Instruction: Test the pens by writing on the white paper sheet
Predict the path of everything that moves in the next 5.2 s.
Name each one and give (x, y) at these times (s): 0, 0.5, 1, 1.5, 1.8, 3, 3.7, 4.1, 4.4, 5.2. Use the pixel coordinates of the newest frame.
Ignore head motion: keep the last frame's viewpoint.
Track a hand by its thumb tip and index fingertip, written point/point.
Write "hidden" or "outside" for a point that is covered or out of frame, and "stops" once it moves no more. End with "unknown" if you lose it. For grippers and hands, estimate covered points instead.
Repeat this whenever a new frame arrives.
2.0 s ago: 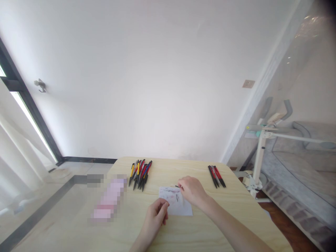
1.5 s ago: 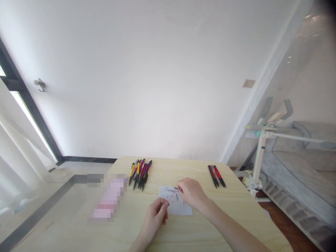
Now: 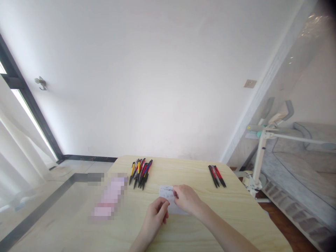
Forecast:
long black pen barrel: (174, 193) (172, 196) (171, 199) (171, 200) (171, 201) (171, 201) (171, 201) (171, 201) (172, 201) hidden
left hand: (169, 202)/(169, 208) (169, 202)/(170, 208) (169, 202)/(170, 208) (169, 202)/(170, 209) (169, 202)/(170, 208) (169, 202)/(170, 208) (169, 202)/(170, 208) (169, 202)/(170, 208) (169, 202)/(170, 208) (160, 197)/(166, 196)
right hand: (178, 197)/(175, 197) (175, 199)/(173, 201) (173, 200)/(172, 203) (175, 202)/(173, 205) (175, 203)/(172, 206) (175, 203)/(173, 206) (174, 203)/(172, 206) (175, 203)/(173, 206) (175, 203)/(173, 205) (168, 205)/(164, 200)

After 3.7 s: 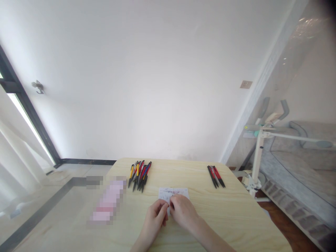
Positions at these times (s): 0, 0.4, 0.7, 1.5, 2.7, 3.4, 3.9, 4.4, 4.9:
short black pen tip section: hidden hidden hidden hidden (162, 213) (166, 206) (166, 202) stops
thin white pen refill: hidden hidden hidden hidden (167, 207) (174, 203) (174, 203) (172, 206) (171, 206)
left hand: (168, 204)/(170, 210) (169, 204)/(169, 210) (169, 204)/(169, 210) (160, 199)/(165, 198) (161, 200)/(167, 205) (163, 201)/(166, 203) (166, 203)/(163, 199) (166, 200)/(160, 195) (165, 199)/(161, 197)
right hand: (174, 205)/(172, 208) (175, 205)/(172, 208) (175, 204)/(172, 207) (167, 207)/(163, 202) (172, 203)/(169, 205) (181, 203)/(179, 203) (181, 206)/(179, 206) (179, 209)/(177, 209) (178, 212)/(175, 209)

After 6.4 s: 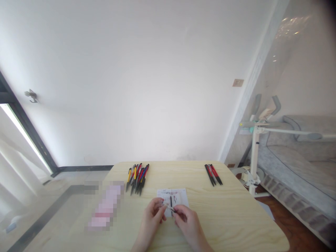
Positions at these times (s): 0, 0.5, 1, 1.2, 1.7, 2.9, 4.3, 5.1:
thin white pen refill: (166, 205) (167, 206) (166, 205) (166, 205) (164, 203) (155, 197) hidden hidden
left hand: (167, 206)/(164, 202) (166, 205)/(164, 203) (165, 204)/(163, 203) (164, 203)/(162, 202) (163, 203)/(161, 201) (157, 197)/(156, 196) (160, 196)/(159, 195) (160, 194)/(159, 194)

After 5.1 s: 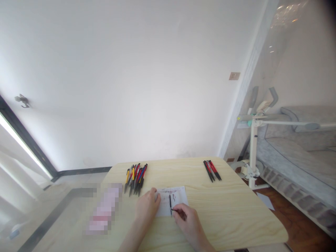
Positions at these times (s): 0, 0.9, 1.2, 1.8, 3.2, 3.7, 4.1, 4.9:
left hand: (158, 194)/(157, 194) (172, 206)/(173, 208) (173, 206)/(175, 208) (171, 206)/(173, 209) (160, 195)/(162, 197) (162, 195)/(162, 196) (163, 195)/(163, 195) (163, 195)/(164, 194)

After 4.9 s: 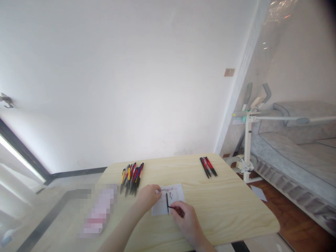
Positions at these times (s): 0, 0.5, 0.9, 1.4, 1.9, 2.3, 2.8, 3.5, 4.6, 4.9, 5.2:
short black pen tip section: (171, 207) (172, 206) (172, 207) (173, 207) (170, 208) (171, 210) (171, 209) (171, 199) (163, 191) stops
left hand: (160, 193)/(161, 192) (156, 190)/(158, 192) (158, 199)/(160, 199) (169, 205)/(172, 209) (166, 203)/(168, 209) (167, 206)/(169, 212) (162, 205)/(163, 216) (146, 205)/(148, 217) stops
right hand: (172, 209)/(169, 208) (172, 208)/(170, 207) (172, 208)/(170, 207) (171, 209)/(169, 209) (172, 211)/(170, 209) (171, 212)/(170, 213) (172, 212)/(170, 212) (171, 201)/(169, 203) (165, 192)/(165, 195) stops

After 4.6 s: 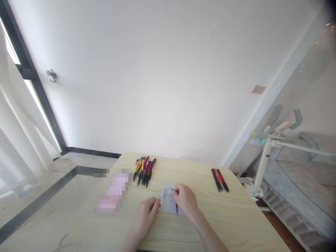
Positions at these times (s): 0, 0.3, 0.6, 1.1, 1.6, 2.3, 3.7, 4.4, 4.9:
left hand: (160, 199)/(160, 211) (159, 199)/(160, 212) (159, 200)/(160, 212) (159, 200)/(160, 211) (160, 200)/(160, 212) (160, 200)/(160, 212) (160, 197)/(159, 203) (157, 197)/(156, 193) (167, 191)/(169, 191)
right hand: (176, 191)/(175, 194) (177, 191)/(176, 194) (177, 192)/(176, 194) (176, 192)/(175, 194) (176, 193)/(176, 195) (181, 188)/(180, 195) (207, 196)/(202, 190) (199, 199)/(197, 197) (197, 199)/(195, 199)

